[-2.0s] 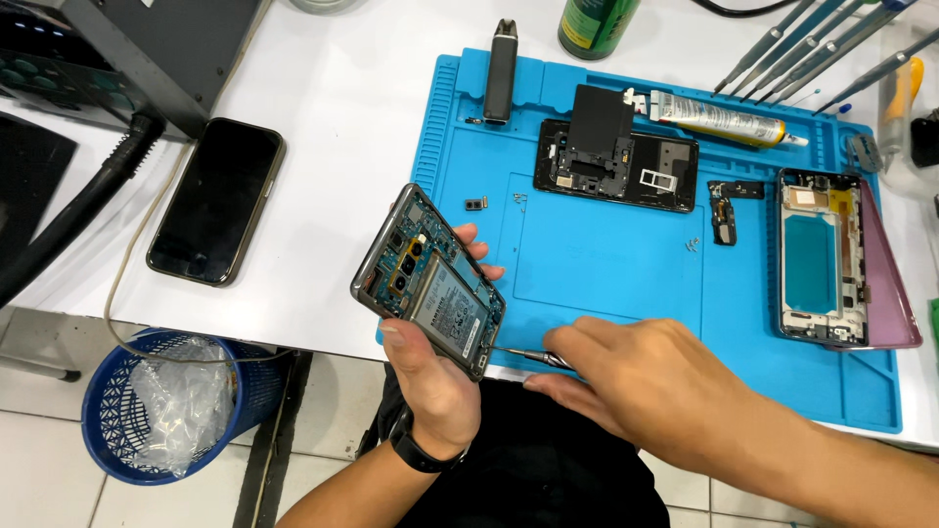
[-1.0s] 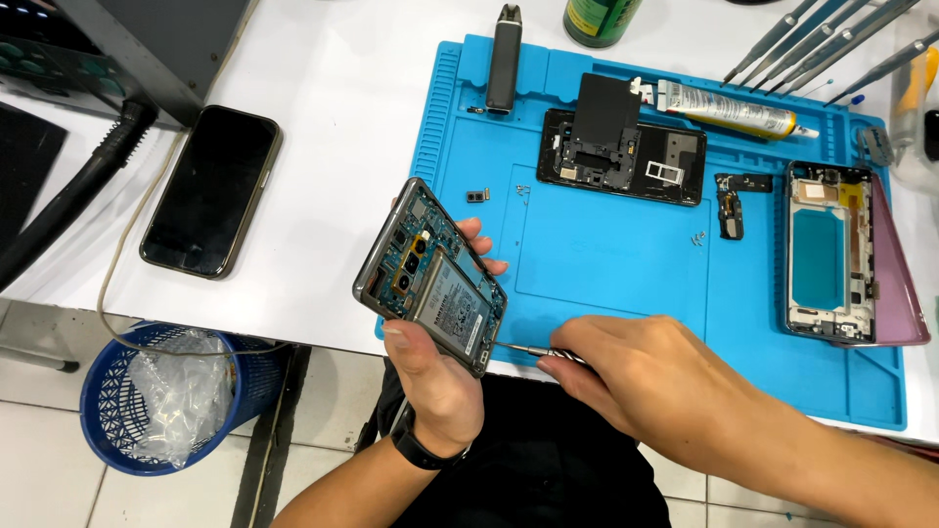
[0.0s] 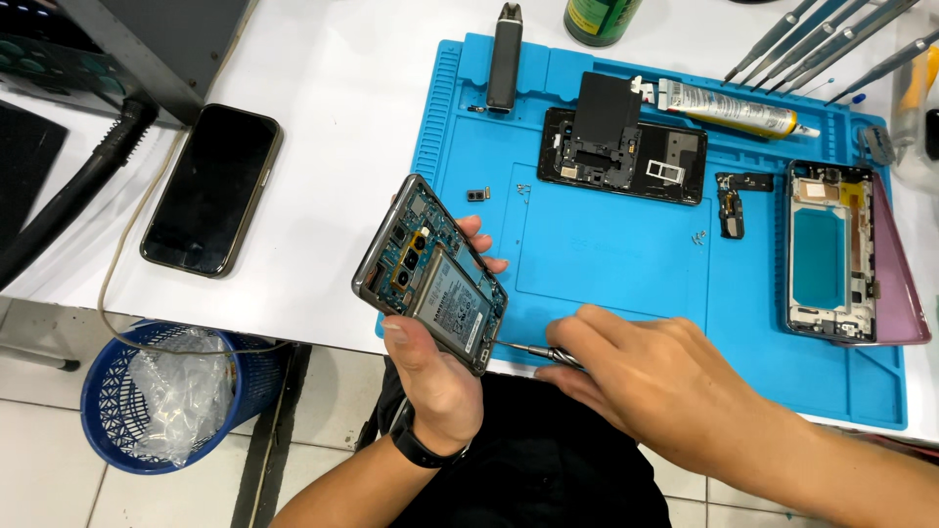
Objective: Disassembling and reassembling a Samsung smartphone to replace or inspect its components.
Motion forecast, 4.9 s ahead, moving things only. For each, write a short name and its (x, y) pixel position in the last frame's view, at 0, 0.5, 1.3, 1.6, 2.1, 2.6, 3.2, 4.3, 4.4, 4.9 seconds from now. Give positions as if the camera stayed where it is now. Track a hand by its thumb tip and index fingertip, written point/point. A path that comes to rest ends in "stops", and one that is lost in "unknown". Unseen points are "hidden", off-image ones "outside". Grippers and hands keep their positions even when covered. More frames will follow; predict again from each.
silver precision screwdriver: (560, 355) (542, 351) (564, 357) (532, 350) (562, 354) (552, 353) (563, 354) (554, 352) (562, 352) (565, 352)
right hand: (547, 368)/(562, 349) (548, 369)/(598, 380) (545, 371)/(578, 353) (550, 360)/(594, 373) (534, 390)/(565, 347) (543, 377)/(555, 342) (546, 371)/(555, 346) (550, 361)/(563, 355) (548, 377)/(552, 341) (550, 368)/(557, 342)

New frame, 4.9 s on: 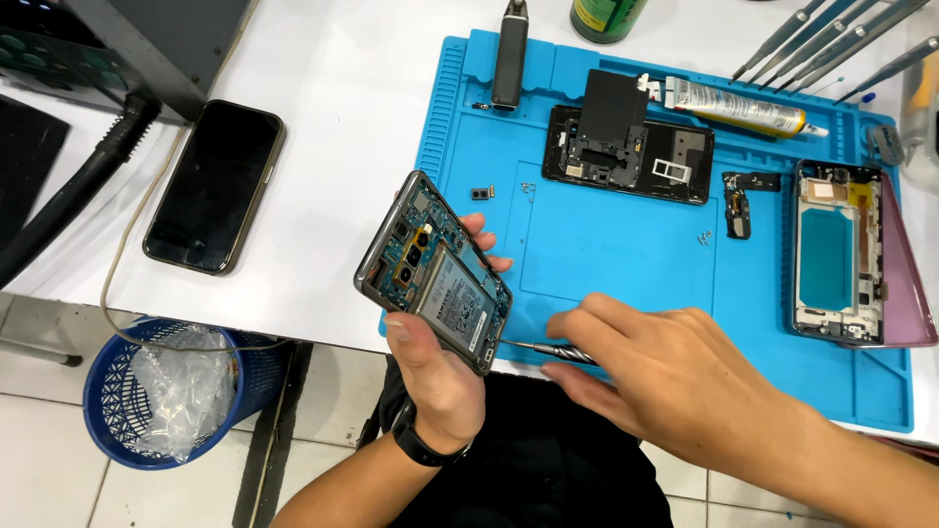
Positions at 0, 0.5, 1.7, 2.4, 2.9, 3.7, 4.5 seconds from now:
silver precision screwdriver: (569, 352) (570, 352) (555, 348) (557, 347) (561, 348) (569, 351) (557, 268)
left hand: (395, 325)/(451, 228) (394, 323)/(450, 226) (388, 315)/(452, 223) (388, 315)/(449, 223) (390, 314)/(449, 222) (388, 311)/(447, 218) (373, 293)/(433, 210)
right hand: (555, 368)/(562, 341) (554, 375)/(553, 336) (562, 363)/(559, 343) (564, 364)/(558, 344) (561, 369)/(559, 347) (555, 385)/(563, 341) (588, 296)/(560, 260)

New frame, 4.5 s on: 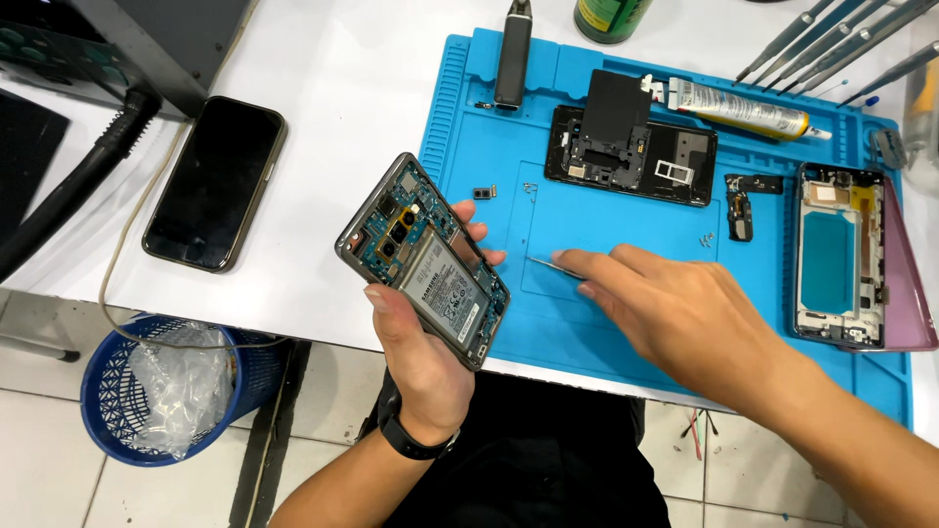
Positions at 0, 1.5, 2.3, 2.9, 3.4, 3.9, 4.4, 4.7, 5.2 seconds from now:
opened Samsung phone with exposed battery: (424, 261) (433, 265) (530, 324) (519, 324) (524, 329) (525, 330) (526, 331) (521, 327) (518, 326)
silver precision screwdriver: (563, 270) (867, 300) (936, 355) stops
left hand: (376, 293)/(436, 209) (377, 284)/(431, 197) (456, 272)/(571, 244) (443, 275)/(575, 260) (447, 270)/(582, 271) (453, 280)/(587, 278) (453, 280)/(583, 277) (447, 277)/(578, 274) (446, 289)/(574, 271)
right hand: (590, 297)/(562, 261) (833, 322)/(839, 295) outside (587, 415)/(589, 406) (583, 423)/(576, 406) (579, 418)/(580, 406) (579, 414)/(582, 408) (590, 420)/(588, 407) (583, 414)/(580, 396)

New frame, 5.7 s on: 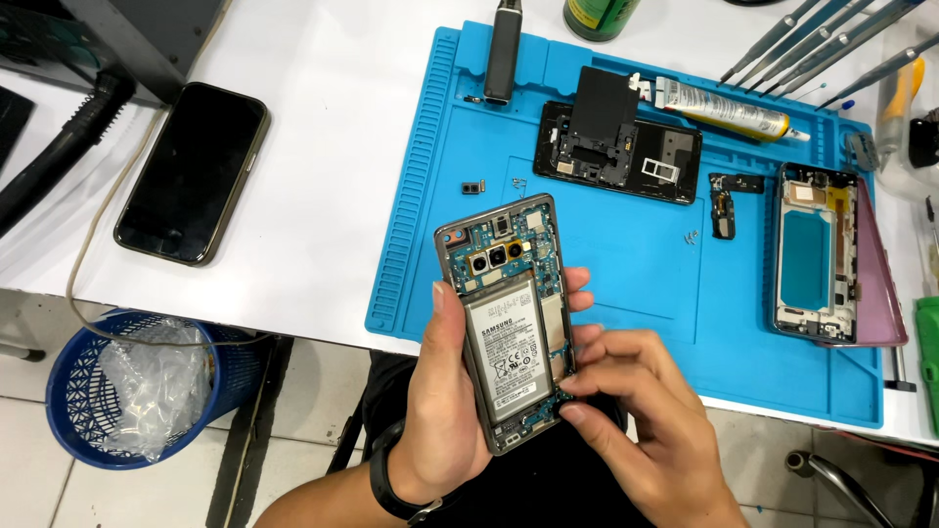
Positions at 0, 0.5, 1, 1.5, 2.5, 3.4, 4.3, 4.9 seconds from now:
opened Samsung phone with exposed battery: (506, 323) (496, 319) (496, 317) (480, 286) (492, 283) stops
green plastic tool: (929, 358) (929, 358) (929, 358) (929, 358) (929, 358) (929, 358) outside outside
left hand: (435, 289)/(564, 269) (418, 286)/(548, 264) (413, 284)/(549, 263) (401, 259)/(510, 206) (437, 249)/(510, 213) (439, 245)/(508, 212) (439, 247)/(507, 215) (430, 248)/(507, 214)
right hand: (564, 411)/(565, 394) (570, 408)/(563, 383) (574, 417)/(568, 404) (780, 357)/(766, 341) outside/(921, 201) outside/(933, 289) (936, 365)/outside (935, 375)/outside

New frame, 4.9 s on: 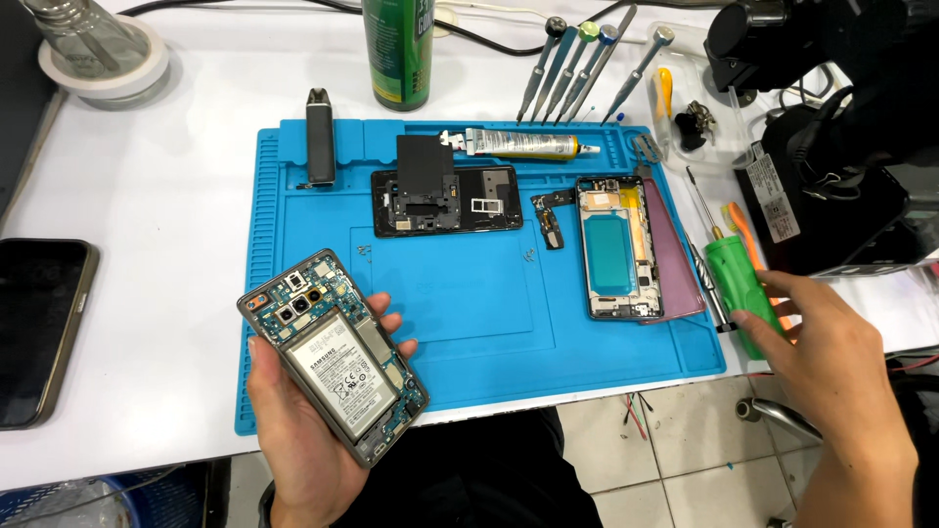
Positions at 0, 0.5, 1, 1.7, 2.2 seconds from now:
opened Samsung phone with exposed battery: (333, 356) (322, 352) (317, 357) (283, 370) (281, 380)
green plastic tool: (742, 292) (708, 321) stops
metal tweezers: (553, 70) (553, 70) (547, 80) (602, 207) (471, 470)
left hand: (254, 343)/(344, 286) (242, 341)/(328, 280) (227, 345)/(323, 279) (172, 374)/(286, 284) (180, 370)/(295, 300)
right hand: (745, 317)/(760, 280) (669, 200)/(660, 187) (520, 114)/(526, 119) (531, 207)/(544, 191) (408, 468)/(406, 444)

